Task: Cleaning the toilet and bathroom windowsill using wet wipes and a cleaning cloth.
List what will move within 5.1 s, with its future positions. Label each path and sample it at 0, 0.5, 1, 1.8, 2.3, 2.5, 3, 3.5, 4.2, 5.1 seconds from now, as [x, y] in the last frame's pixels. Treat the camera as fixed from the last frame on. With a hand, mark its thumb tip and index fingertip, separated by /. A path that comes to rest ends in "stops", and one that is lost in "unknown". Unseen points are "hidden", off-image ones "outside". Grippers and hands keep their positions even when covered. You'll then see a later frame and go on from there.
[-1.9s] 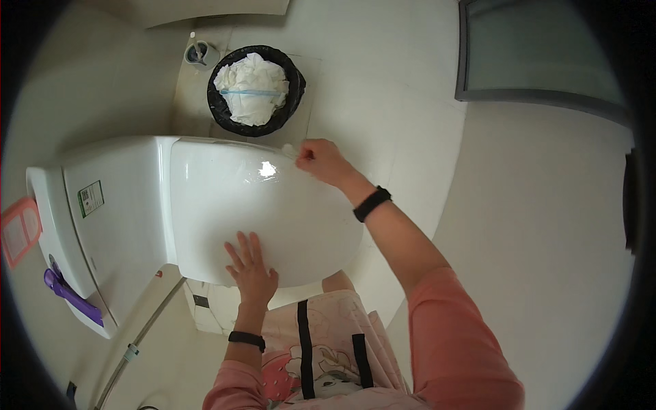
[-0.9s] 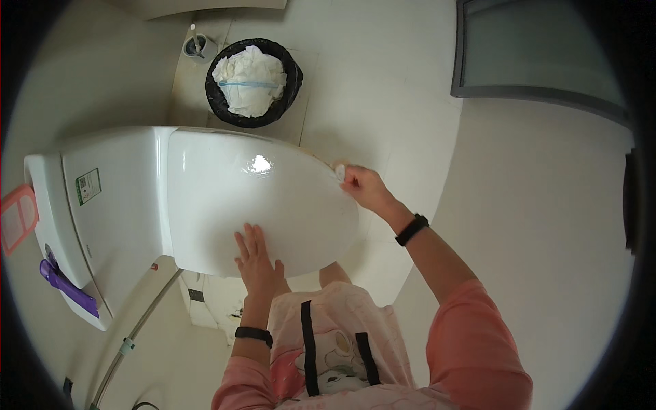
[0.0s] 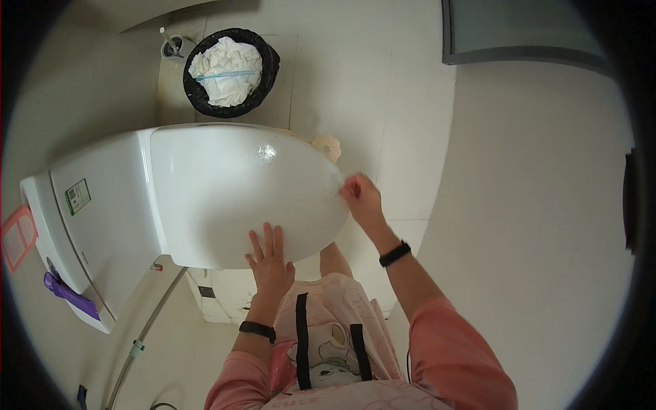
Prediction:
white wet wipe: [341, 189] [317, 145] [308, 147] [315, 188] [268, 139] [312, 159] [270, 136] [325, 171] [266, 239] [227, 227]
left hand: [287, 264]/[277, 227] [288, 263]/[278, 227] [286, 262]/[278, 224] [288, 262]/[279, 225] [288, 262]/[283, 224] [287, 263]/[281, 226] [288, 260]/[281, 225] [283, 261]/[280, 233] [244, 283]/[228, 262] [243, 282]/[224, 262]
right hand: [342, 189]/[347, 187] [319, 157]/[328, 153] [309, 155]/[318, 152] [311, 199]/[309, 182] [278, 148]/[274, 146] [319, 168]/[315, 168] [278, 138]/[274, 140] [322, 188]/[317, 184] [270, 239]/[268, 238] [232, 236]/[230, 236]

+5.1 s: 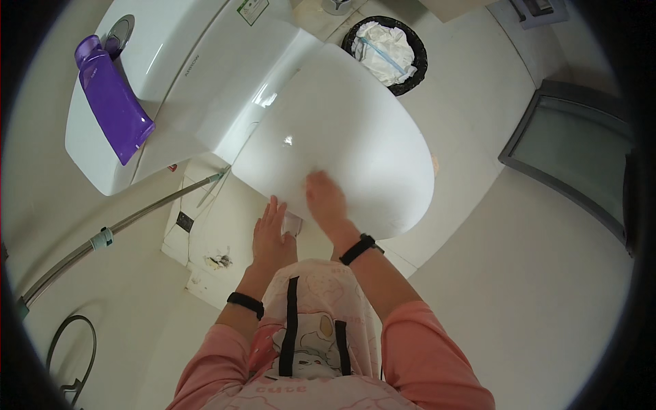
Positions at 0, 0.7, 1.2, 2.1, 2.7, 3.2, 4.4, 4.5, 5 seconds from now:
white wet wipe: [314, 173] [388, 206] [412, 210] [389, 140] [365, 82] hidden [415, 134] [422, 150] [410, 123]
left hand: [285, 233]/[282, 203] [286, 232]/[283, 202] [281, 229]/[282, 200] [300, 227]/[294, 188] [303, 229]/[297, 188] [309, 230]/[300, 188] [343, 222]/[347, 184] [344, 222]/[349, 184] [334, 218]/[344, 184]
right hand: [312, 184]/[310, 182] [384, 215]/[385, 213] [413, 217]/[413, 219] [413, 155]/[431, 143] [367, 91]/[374, 83] [396, 129]/[403, 117] [411, 130]/[414, 131] [415, 140]/[417, 141] [408, 124]/[408, 116]

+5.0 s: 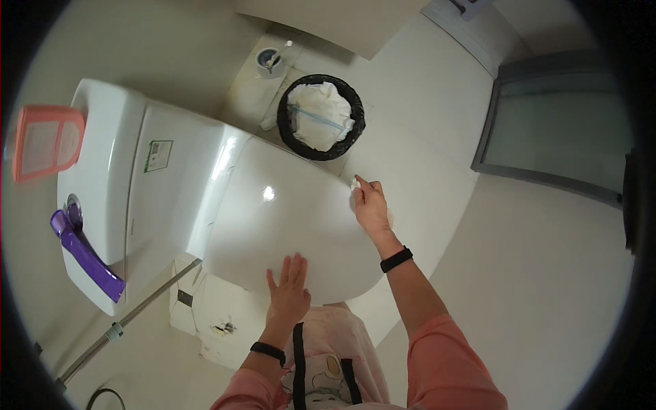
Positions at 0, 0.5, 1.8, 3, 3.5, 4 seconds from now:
white wet wipe: [355, 186] hidden hidden [414, 233] [591, 147] hidden
left hand: [303, 290]/[303, 260] [286, 294]/[282, 265] [272, 308]/[259, 287] [394, 253]/[374, 238] [593, 148]/[575, 131] unknown
right hand: [352, 188]/[352, 178] [295, 233]/[291, 230] [211, 209]/[212, 203] [419, 228]/[406, 226] [607, 128]/[577, 111] unknown

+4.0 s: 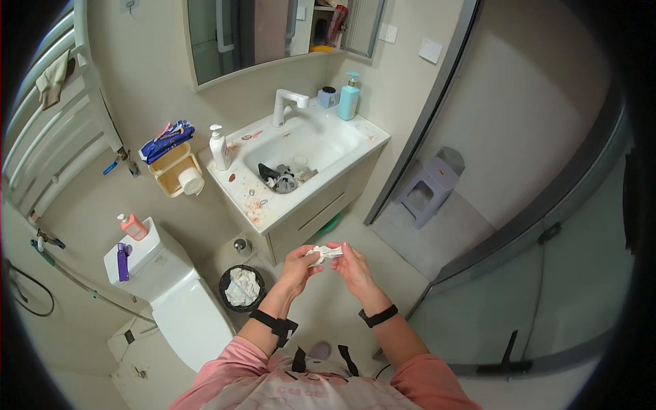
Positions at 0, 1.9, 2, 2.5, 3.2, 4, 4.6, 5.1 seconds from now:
white wet wipe: [325, 253] [297, 171] [297, 171] hidden hidden hidden hidden hidden
gray and navy cleaning cloth: [286, 184] [286, 184] [286, 184] [286, 184] [282, 168] [269, 199] [248, 345] [186, 331]
gray sock with navy tip: [301, 172] [301, 172] [301, 172] [289, 157] [290, 164] [290, 164] [290, 164] hidden
left hand: [319, 251]/[320, 250] [292, 163]/[287, 169] [288, 164]/[282, 166] [278, 149]/[279, 156] [268, 164]/[264, 170] [251, 201]/[255, 200] [229, 362]/[235, 359] [193, 353]/[195, 355]
right hand: [345, 242]/[328, 244] [301, 168]/[296, 169] [295, 168]/[290, 169] [290, 137]/[287, 145] [283, 167]/[279, 172] [258, 192]/[251, 189] [246, 336]/[242, 341] [186, 326]/[185, 331]

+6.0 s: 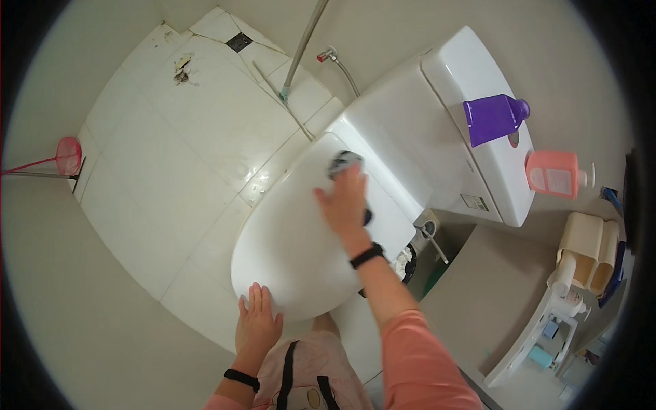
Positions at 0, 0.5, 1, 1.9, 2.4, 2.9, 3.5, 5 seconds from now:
gray and navy cleaning cloth: [346, 167] [338, 128] [405, 210] [373, 167] [357, 183] [299, 180] [246, 262] [354, 289]
left hand: [279, 316]/[263, 288] [281, 316]/[263, 287] [280, 317]/[260, 287] [280, 315]/[261, 285] [281, 312]/[261, 284] [255, 318]/[239, 297] [242, 322]/[224, 303] [258, 318]/[244, 291]
right hand: [312, 197]/[335, 173] [340, 139]/[345, 130] [410, 213]/[407, 210] [385, 177]/[381, 167] [343, 205]/[351, 183] [278, 221]/[284, 197] [244, 289]/[239, 283] [342, 286]/[355, 285]

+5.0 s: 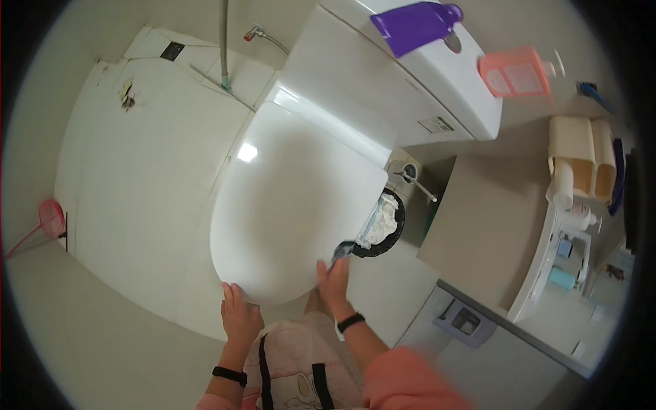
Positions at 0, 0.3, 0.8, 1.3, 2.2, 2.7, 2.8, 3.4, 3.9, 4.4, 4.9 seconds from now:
gray and navy cleaning cloth: [342, 252] [385, 176] [380, 186] [280, 273] [325, 215] [267, 190] [203, 241] [360, 247] [330, 211] [317, 282] [260, 250]
left hand: [254, 307]/[232, 283] [253, 308]/[232, 283] [239, 311]/[220, 287] [242, 331]/[221, 309] [234, 336]/[216, 316] [232, 342]/[212, 325] [230, 343]/[210, 327] [244, 341]/[224, 324] [245, 337]/[224, 319] [245, 334]/[226, 313] [224, 340]/[205, 322]
right hand: [328, 252]/[341, 248] [366, 189]/[378, 181] [385, 191]/[383, 183] [284, 287]/[279, 276] [304, 234]/[315, 222] [260, 213]/[265, 200] [216, 254]/[214, 246] [364, 254]/[362, 249] [324, 231]/[332, 214] [308, 284]/[306, 286] [269, 272]/[265, 259]

